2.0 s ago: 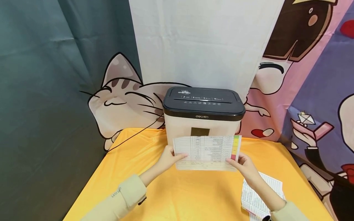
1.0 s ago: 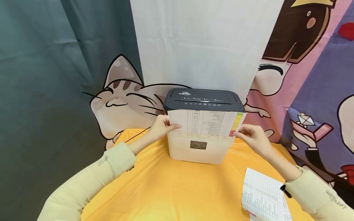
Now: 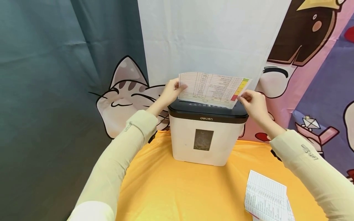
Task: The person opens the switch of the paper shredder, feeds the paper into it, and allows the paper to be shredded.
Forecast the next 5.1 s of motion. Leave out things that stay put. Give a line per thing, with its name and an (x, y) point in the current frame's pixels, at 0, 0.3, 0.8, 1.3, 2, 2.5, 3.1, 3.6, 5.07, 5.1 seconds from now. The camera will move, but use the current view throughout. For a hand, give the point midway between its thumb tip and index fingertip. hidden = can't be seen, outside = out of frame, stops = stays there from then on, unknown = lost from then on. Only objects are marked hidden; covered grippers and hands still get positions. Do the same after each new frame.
printed paper sheet with colored stripe: (212, 90) (212, 88) (211, 88) (209, 90) (209, 92) (209, 95) (208, 99) (207, 102) hidden hidden
left hand: (188, 84) (188, 83) (187, 84) (187, 88) (184, 92) (184, 95) (184, 96) (187, 96) (190, 104) (190, 104)
right hand: (239, 98) (239, 95) (238, 93) (236, 95) (237, 91) (236, 97) (234, 100) (233, 101) (250, 113) (251, 114)

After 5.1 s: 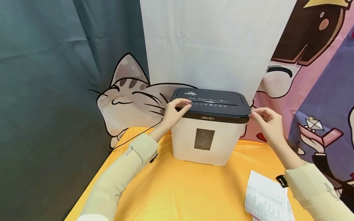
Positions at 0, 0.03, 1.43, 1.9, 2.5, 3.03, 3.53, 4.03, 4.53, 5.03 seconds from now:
printed paper sheet with colored stripe: (266, 198) (266, 198) (266, 198) (266, 198) (266, 198) (267, 197) (268, 198) (265, 197) (263, 193) (256, 190)
left hand: (191, 104) (191, 104) (220, 168) (231, 177) (246, 196) (251, 201) (252, 202) (251, 204) (242, 187) (236, 168)
right hand: (253, 114) (253, 114) (281, 172) (284, 189) (291, 204) (288, 203) (288, 201) (285, 192) (278, 180) (260, 169)

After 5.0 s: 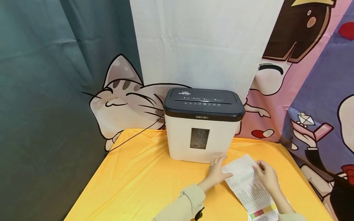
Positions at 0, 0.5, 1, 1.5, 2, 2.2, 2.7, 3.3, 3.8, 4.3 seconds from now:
printed paper sheet with colored stripe: (250, 187) (241, 182) (231, 169) (226, 159) (225, 144) (226, 137) (218, 134) (214, 137) (211, 139) (212, 140)
left hand: (231, 166) (227, 171) (217, 158) (205, 147) (209, 156) (214, 159) (208, 149) (203, 148) (198, 148) (196, 144)
right hand: (255, 166) (240, 161) (239, 158) (242, 151) unknown

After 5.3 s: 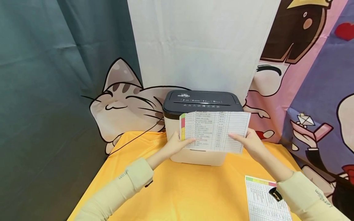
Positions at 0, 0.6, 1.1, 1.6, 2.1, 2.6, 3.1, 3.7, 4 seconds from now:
printed paper sheet with colored stripe: (213, 131) (212, 122) (212, 109) (212, 93) (209, 85) (205, 88) (206, 88) (203, 92) (203, 92)
left hand: (196, 136) (189, 127) (182, 113) (181, 98) (181, 89) (180, 87) (180, 88) (178, 92) (178, 93)
right hand: (228, 132) (228, 122) (232, 110) (238, 98) (233, 90) (231, 92) (232, 94) stops

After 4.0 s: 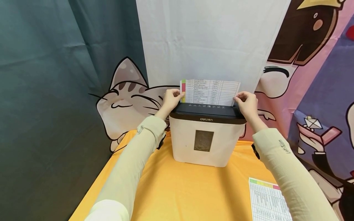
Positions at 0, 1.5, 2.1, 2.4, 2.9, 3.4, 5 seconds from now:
printed paper sheet with colored stripe: (209, 93) (208, 98) (208, 103) hidden hidden hidden hidden
left hand: (183, 93) (184, 96) (185, 97) (186, 98) (188, 99) (191, 103) (218, 166)
right hand: (236, 97) (234, 100) (233, 99) (233, 100) (235, 102) (243, 106) (275, 157)

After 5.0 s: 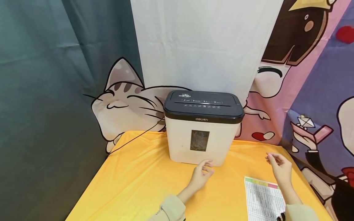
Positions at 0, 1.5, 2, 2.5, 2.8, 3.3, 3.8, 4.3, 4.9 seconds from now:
printed paper sheet with colored stripe: (265, 201) hidden hidden (261, 193) (252, 189) (235, 187) (228, 178) (213, 169) (207, 161)

